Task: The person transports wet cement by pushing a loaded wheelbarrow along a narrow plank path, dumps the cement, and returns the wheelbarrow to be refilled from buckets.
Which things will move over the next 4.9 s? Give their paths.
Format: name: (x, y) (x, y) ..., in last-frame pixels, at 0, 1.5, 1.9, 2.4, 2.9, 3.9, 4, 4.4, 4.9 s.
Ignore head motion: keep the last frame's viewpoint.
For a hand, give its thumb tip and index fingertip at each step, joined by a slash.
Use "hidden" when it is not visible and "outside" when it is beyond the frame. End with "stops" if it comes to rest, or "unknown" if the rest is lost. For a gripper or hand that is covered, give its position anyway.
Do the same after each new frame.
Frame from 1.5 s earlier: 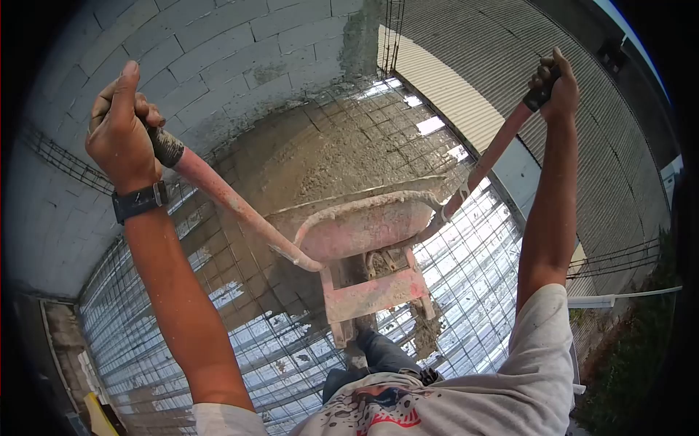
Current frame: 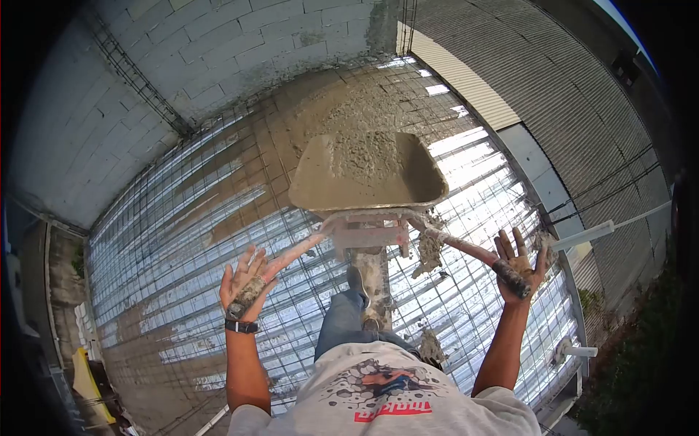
pink wheelbarrow: (368, 180) (313, 425) outside outside outside outside outside outside outside
left hand: (226, 263)/(253, 248) outside outside outside outside outside outside outside unknown
right hand: (545, 249)/(515, 232) outside outside outside outside outside outside unknown

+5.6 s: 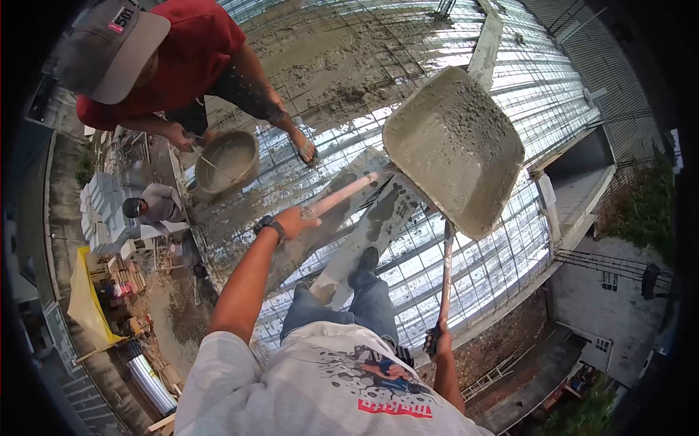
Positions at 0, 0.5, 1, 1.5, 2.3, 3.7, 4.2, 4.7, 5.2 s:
pink wheelbarrow: (453, 155) (403, 198) (369, 231) (354, 235) (358, 229) stops
left hand: (318, 224)/(305, 222) (235, 271)/(227, 267) (213, 299)/(207, 292) (214, 295)/(204, 286) (253, 361)/(244, 342) (195, 346)/(195, 341) (205, 355)/(207, 357) (200, 329)/(198, 320) (195, 349)/(190, 339)
right hand: (446, 319)/(429, 333) (348, 364)/(333, 371) (307, 376)/(298, 381) (292, 367)/(290, 371) (314, 388)/(315, 389) (166, 282)/(191, 243) (85, 280)/(60, 221) (145, 360)/(148, 337) (305, 389)/(311, 384)

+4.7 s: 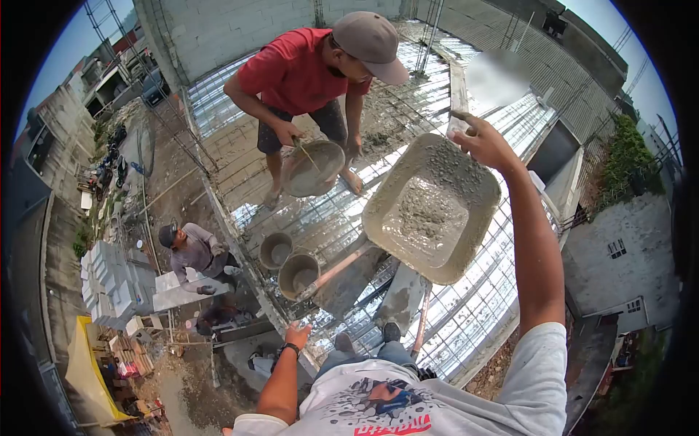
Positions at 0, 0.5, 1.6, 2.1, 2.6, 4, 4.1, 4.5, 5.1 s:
left hand: (310, 325)/(298, 323) (304, 352)/(289, 349) (299, 347)/(294, 350) (311, 327)/(307, 326) (308, 339)/(302, 343) (314, 333)/(311, 333) (312, 333)/(310, 334) (313, 336)/(311, 337) (317, 339)/(314, 336)
right hand: (452, 134)/(456, 116) (433, 370)/(435, 364) (423, 360)/(424, 364) (419, 345)/(420, 347) (418, 355)/(420, 360) (414, 349)/(418, 354) (413, 349)/(417, 354) (411, 352)/(415, 357) (416, 346)/(421, 350)

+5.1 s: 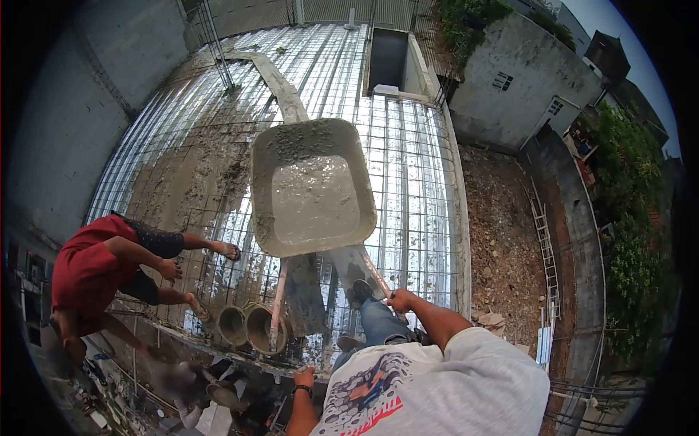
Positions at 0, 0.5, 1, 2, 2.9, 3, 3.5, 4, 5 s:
right hand: (385, 305)/(394, 303) (414, 168)/(425, 174) (417, 153)/(428, 158) (414, 157)/(422, 161) (410, 162)/(415, 164) (406, 164)/(413, 166) (403, 170)/(408, 172) (410, 175)/(413, 175) (399, 172)/(410, 175)

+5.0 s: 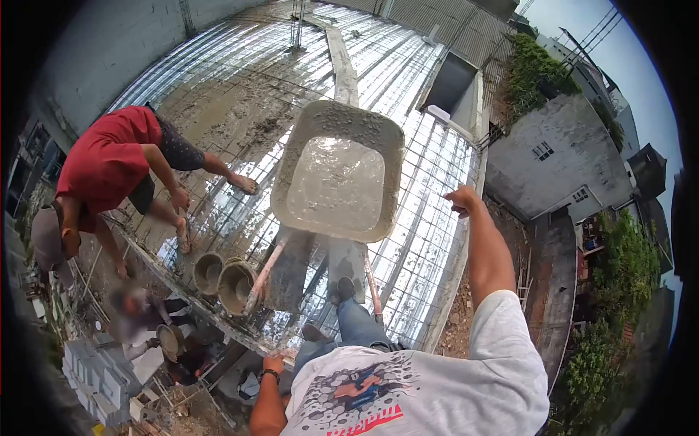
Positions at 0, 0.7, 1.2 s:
left hand: (282, 354)/(281, 353) (274, 342)/(272, 338) (275, 342)/(272, 340)
right hand: (445, 196)/(452, 202) (457, 188)/(462, 193) (410, 287)/(415, 291)

